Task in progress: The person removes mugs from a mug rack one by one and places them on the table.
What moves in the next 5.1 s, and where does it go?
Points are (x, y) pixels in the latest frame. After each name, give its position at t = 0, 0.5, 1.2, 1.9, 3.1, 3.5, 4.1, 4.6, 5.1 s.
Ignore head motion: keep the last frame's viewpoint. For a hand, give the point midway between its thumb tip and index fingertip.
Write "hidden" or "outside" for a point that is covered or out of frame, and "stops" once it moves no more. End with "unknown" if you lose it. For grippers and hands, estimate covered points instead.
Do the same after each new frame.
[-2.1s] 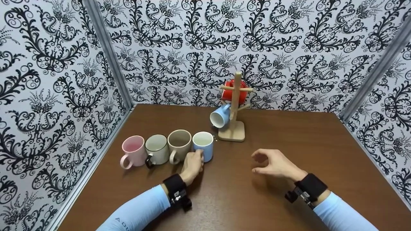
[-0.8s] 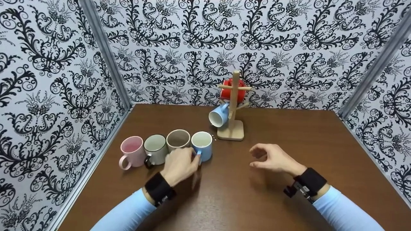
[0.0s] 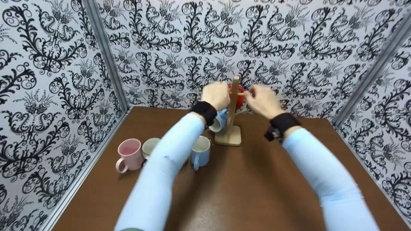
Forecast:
red mug: (238, 98) (238, 98) (237, 97) (233, 91) (240, 90) (241, 100) (238, 105) stops
light blue mug: (220, 121) (220, 121) (220, 121) (218, 118) hidden (231, 121) (234, 122) (240, 124) (241, 124)
wooden mug rack: (232, 114) (232, 113) (232, 114) (228, 116) (228, 127) (227, 127) (225, 116) (228, 115) (230, 114)
left hand: (227, 95) (229, 98) (230, 97) (223, 99) (242, 105) (236, 101) (225, 97) (227, 95) (228, 95)
right hand: (248, 95) (242, 96) (243, 98) (237, 101) (240, 87) (242, 89) (244, 95) stops

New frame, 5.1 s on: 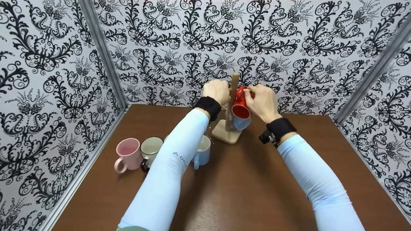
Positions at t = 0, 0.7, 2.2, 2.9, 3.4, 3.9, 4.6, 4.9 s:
red mug: (241, 105) (245, 104) (250, 103) (252, 103) (252, 102) (256, 103) (257, 108) (258, 110)
left hand: (228, 93) (229, 91) (237, 155) (232, 197) (232, 200) (231, 199) (229, 197) (228, 192)
right hand: (248, 93) (261, 100) (255, 95) (257, 95) (258, 92) (262, 93) (263, 96) (263, 98)

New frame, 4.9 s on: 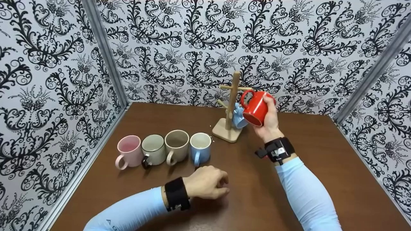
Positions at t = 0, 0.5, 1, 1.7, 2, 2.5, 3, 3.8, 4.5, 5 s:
red mug: (258, 108) (259, 113) (259, 120) (255, 135) (254, 139) (249, 146) (246, 151) (243, 157) (236, 151) (231, 148)
left hand: (228, 189) (227, 184) (227, 172) (232, 159) (233, 153) (234, 149) (234, 158) (230, 167) (229, 164) (227, 161)
right hand: (264, 96) (262, 102) (260, 110) (256, 127) (254, 132) (248, 141) (244, 148) (239, 155) (244, 154) (252, 152)

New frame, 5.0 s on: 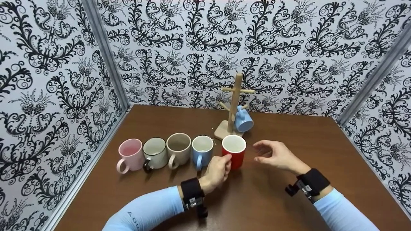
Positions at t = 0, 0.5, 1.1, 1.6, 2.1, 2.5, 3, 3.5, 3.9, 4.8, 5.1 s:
red mug: (234, 151) (229, 150) (227, 150) stops
left hand: (230, 165) (228, 164) (228, 164) (228, 163) (228, 163) (227, 163) (230, 164) (226, 169) (223, 174) (223, 191) (223, 196)
right hand: (255, 155) (262, 157) (264, 158) (265, 159) (264, 159) (265, 160) (265, 162) (266, 160) (270, 152) (269, 140) (267, 134)

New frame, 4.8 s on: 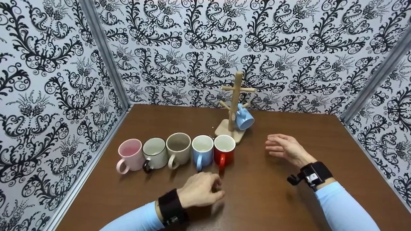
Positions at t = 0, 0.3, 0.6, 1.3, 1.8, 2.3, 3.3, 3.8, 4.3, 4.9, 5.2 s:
left hand: (223, 192) (223, 196) (223, 199) (223, 202) (223, 202) (221, 201) (226, 200) (227, 202) stops
right hand: (270, 140) (269, 133) (265, 125) (260, 118) (254, 115) (246, 115) (241, 113) (244, 114) (244, 112) stops

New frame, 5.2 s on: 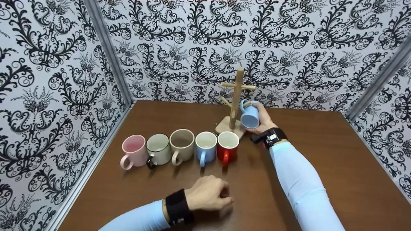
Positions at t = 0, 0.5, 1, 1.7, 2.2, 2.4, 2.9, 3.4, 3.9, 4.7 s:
light blue mug: (250, 115) (251, 114) (254, 114) (258, 115) (259, 117) (259, 119) (259, 124) (261, 129) (262, 134) (261, 139)
left hand: (230, 200) (229, 202) (230, 204) (232, 203) (233, 200) (233, 199) (236, 196) (237, 191) (239, 178) (240, 163)
right hand: (250, 107) (253, 109) (256, 108) (260, 108) (261, 110) (261, 113) (260, 117) (261, 123) (262, 129) (261, 134)

